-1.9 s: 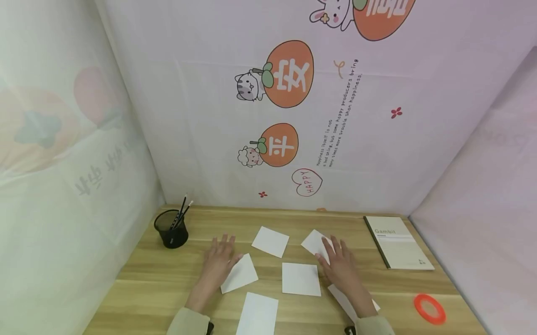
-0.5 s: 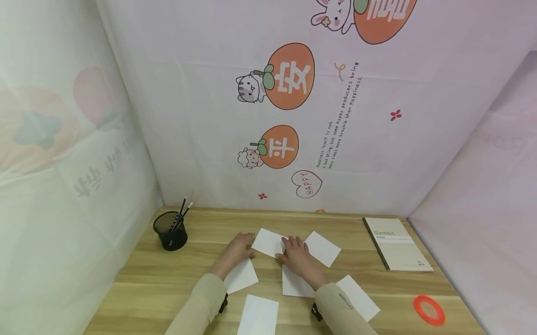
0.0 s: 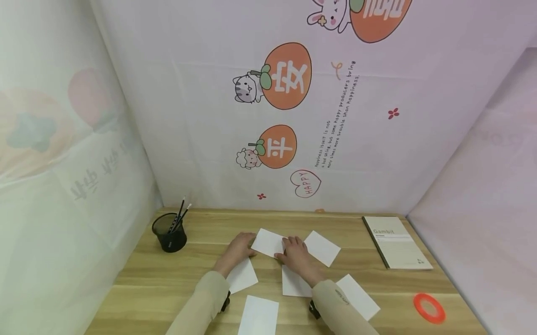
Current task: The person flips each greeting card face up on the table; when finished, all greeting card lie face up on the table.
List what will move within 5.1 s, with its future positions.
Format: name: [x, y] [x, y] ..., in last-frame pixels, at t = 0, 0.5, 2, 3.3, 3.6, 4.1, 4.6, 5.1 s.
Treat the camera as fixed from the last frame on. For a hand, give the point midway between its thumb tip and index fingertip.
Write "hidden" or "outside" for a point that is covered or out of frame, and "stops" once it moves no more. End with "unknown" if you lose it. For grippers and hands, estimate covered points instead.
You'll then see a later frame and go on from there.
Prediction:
black floral greeting card: [268, 243] [269, 243] [269, 241] [270, 232] [271, 232] [274, 233] [272, 236] [257, 233]
left hand: [261, 245] [261, 243] [263, 240] [259, 229] [259, 230] [261, 234] [264, 238] [252, 238]
right hand: [285, 247] [285, 246] [289, 238] [288, 237] [289, 236] [292, 235] [293, 235] [278, 233]

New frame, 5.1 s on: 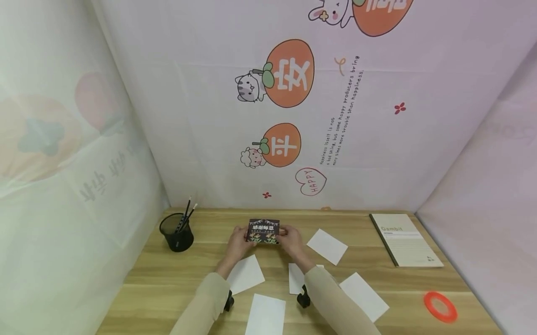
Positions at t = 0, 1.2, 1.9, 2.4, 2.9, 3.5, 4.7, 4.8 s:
black floral greeting card: [263, 232] [237, 229] stops
left hand: [258, 237] [234, 237] [232, 235] [239, 229] [267, 231] [289, 237] [315, 244] [316, 244]
right hand: [283, 232] [254, 226] [252, 228] [261, 225] [282, 225] [331, 233] [343, 250] [343, 249]

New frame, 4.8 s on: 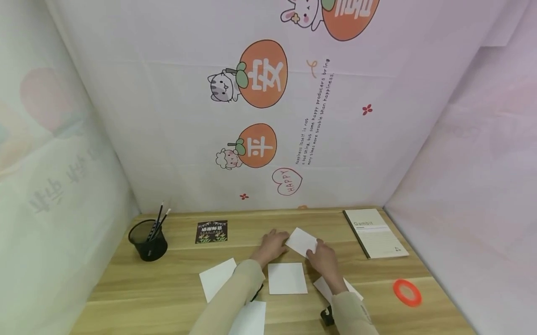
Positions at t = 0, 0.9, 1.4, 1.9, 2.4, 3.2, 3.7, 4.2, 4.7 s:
pale pink greeting card: [303, 243] [301, 241] [298, 239] [296, 238] [294, 237] [294, 235] [293, 231] [287, 232] [282, 232]
left hand: [294, 242] [295, 243] [292, 242] [291, 240] [287, 232] [286, 229] [283, 227] [282, 234] [277, 234]
right hand: [320, 246] [318, 242] [318, 244] [315, 245] [313, 241] [316, 238] [314, 236] [305, 240] [300, 239]

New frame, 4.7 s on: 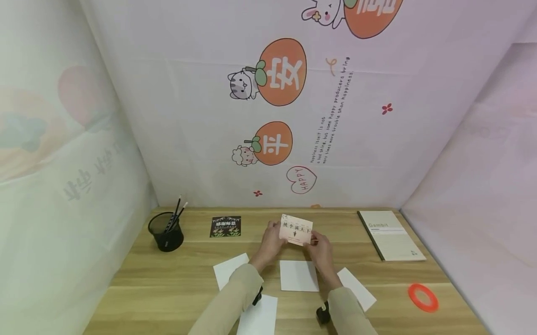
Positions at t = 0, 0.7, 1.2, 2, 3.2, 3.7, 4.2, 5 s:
pale pink greeting card: [295, 230] [282, 227] [273, 226] stops
white birthday card with red lettering: [230, 270] [230, 270] [230, 270] [230, 270] [230, 270] [230, 270] [267, 282] [263, 280]
left hand: [290, 232] [275, 234] [267, 235] [263, 229] [247, 260] [235, 281] [233, 283] [229, 286]
right hand: [313, 238] [301, 232] [292, 230] [287, 230] [287, 236] [271, 252] [261, 268] [257, 270]

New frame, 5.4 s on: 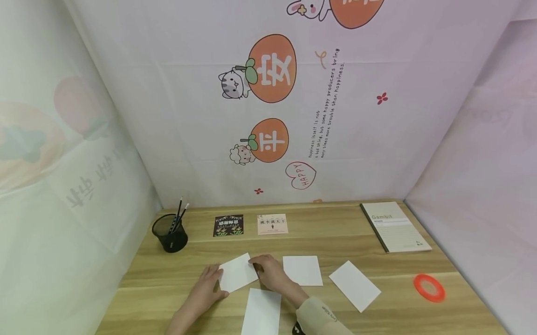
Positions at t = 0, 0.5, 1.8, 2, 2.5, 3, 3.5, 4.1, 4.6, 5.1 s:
white birthday card with red lettering: [237, 273] [235, 274] [233, 266] [234, 266] [236, 266] [250, 255] [267, 241] [289, 229] [306, 222] [317, 220]
left hand: [231, 283] [231, 282] [226, 270] [225, 269] [225, 269] [238, 263] [256, 250] [280, 235] [297, 233] [305, 232]
right hand: [259, 266] [256, 270] [257, 260] [258, 259] [260, 258] [273, 250] [291, 239] [311, 229] [328, 225] [338, 224]

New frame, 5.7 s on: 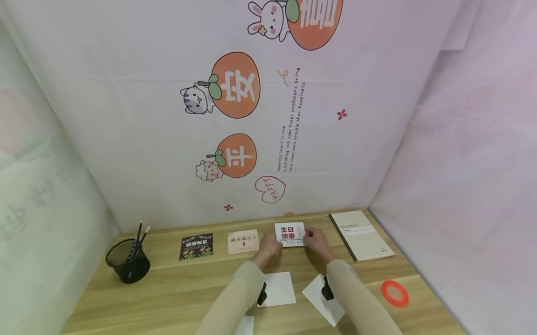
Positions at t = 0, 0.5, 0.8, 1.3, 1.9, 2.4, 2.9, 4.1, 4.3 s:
white-backed greeting card: [246, 326] [246, 326] [246, 326] [246, 326] [246, 326] [246, 326] [246, 326] outside outside
right hand: [311, 235] [310, 237] [310, 237] [310, 236] [309, 244] [295, 255] [275, 275] [244, 324] [243, 324]

